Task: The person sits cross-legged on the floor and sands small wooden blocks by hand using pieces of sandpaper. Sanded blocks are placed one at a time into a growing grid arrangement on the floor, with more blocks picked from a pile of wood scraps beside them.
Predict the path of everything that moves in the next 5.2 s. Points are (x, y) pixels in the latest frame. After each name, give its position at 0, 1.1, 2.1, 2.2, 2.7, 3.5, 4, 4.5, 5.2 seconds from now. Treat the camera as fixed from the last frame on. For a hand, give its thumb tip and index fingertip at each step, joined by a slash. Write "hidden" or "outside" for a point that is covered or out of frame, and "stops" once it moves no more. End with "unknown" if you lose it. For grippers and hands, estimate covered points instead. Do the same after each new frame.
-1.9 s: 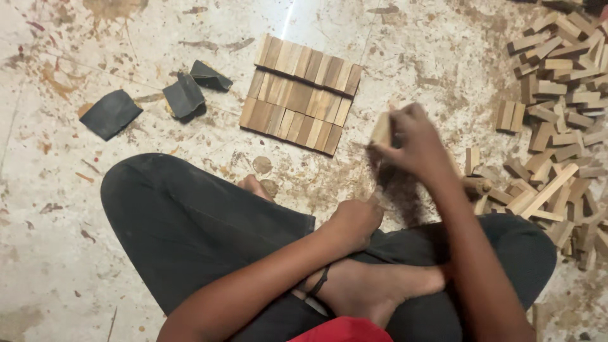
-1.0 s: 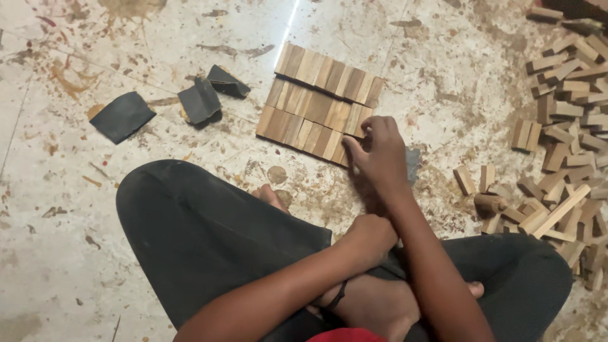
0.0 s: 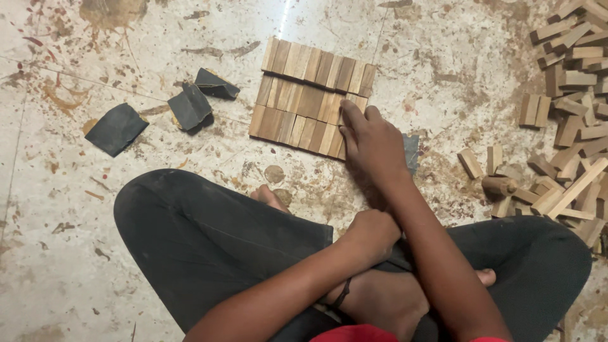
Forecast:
pair of wooden blocks: (482, 161) (482, 161) (455, 157) (452, 158) (439, 154) (410, 140) (410, 138) (418, 143) (403, 159)
left hand: (383, 238)/(385, 237) (385, 236)/(389, 230) (380, 233)/(381, 223) (382, 232)/(384, 223) (382, 232)/(389, 219) (379, 236)/(385, 225) (381, 236)/(386, 226) (381, 236)/(385, 227) (386, 187)/(378, 181)
right hand: (342, 128)/(345, 101) (351, 122)/(370, 92) (459, 175)/(450, 141) (448, 175)/(446, 140) (436, 170)/(445, 138) (406, 157)/(413, 120) (405, 156)/(414, 121) (413, 163)/(416, 128) (401, 176)/(406, 136)

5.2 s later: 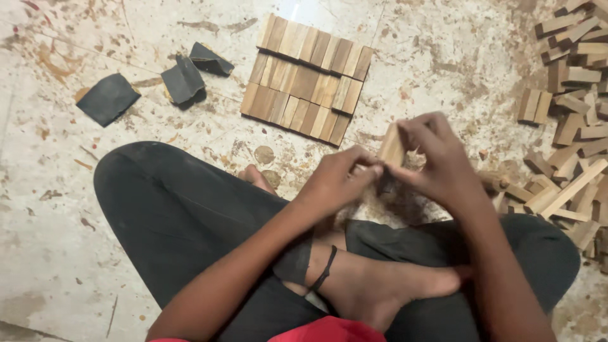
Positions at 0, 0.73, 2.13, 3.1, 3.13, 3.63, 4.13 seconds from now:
pair of wooden blocks: (347, 95) (347, 95) (347, 95) (346, 92) (346, 92) (340, 89) (336, 87)
pair of wooden blocks: (392, 145) (333, 138) (315, 93) (327, 93) (326, 92) (321, 86) (322, 87)
left hand: (374, 176)/(368, 169) (328, 152)/(326, 151) (305, 114)/(303, 83) (307, 109)/(318, 75) (307, 110)/(318, 75) (309, 100)/(312, 87) (310, 102)/(313, 86)
right hand: (390, 165)/(397, 123) (351, 176)/(359, 128) (369, 161)/(368, 136) (330, 124)/(331, 99) (328, 123)/(329, 98) (318, 112)/(331, 84) (327, 113)/(337, 94)

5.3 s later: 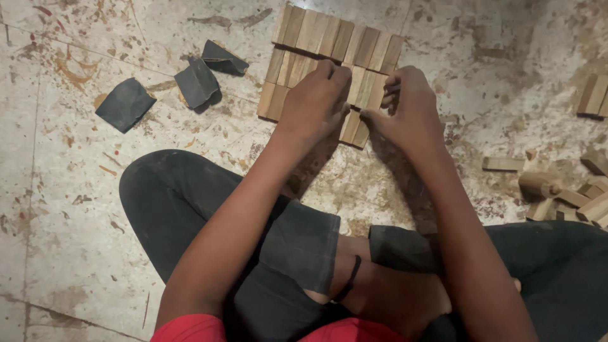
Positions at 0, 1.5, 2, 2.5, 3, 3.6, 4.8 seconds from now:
pair of wooden blocks: (593, 95) (584, 104) (588, 110) (461, 149) (501, 141) (445, 161) (423, 163)
left hand: (346, 108)/(345, 77) (392, 208)/(405, 193) (396, 216)/(403, 203) (397, 215)/(402, 204) (401, 219)/(406, 206) (401, 205)/(415, 181) (394, 212)/(405, 190)
right hand: (361, 113)/(392, 82) (596, 122)/(581, 90) (598, 132)/(590, 93) (467, 153)/(469, 130) (478, 158)/(492, 140) (451, 179)/(459, 166) (422, 180)/(432, 140)

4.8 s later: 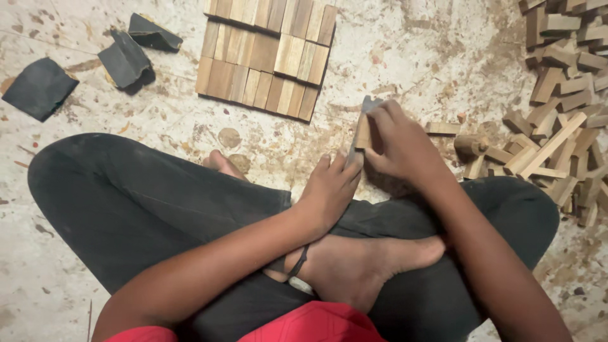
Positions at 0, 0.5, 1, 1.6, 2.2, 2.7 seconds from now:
pair of wooden blocks: (366, 132) (364, 129) (358, 143) (368, 120) (357, 126) (275, 115)
left hand: (347, 187)/(355, 165) (341, 191)/(345, 159) (343, 198)/(352, 178) (346, 201)/(349, 162) (349, 134)/(346, 119) (281, 126)/(274, 117)
right hand: (368, 152)/(374, 112) (361, 144)/(371, 105) (358, 159)/(365, 123) (363, 134)/(374, 103) (357, 148)/(363, 101) (311, 163)/(314, 106)

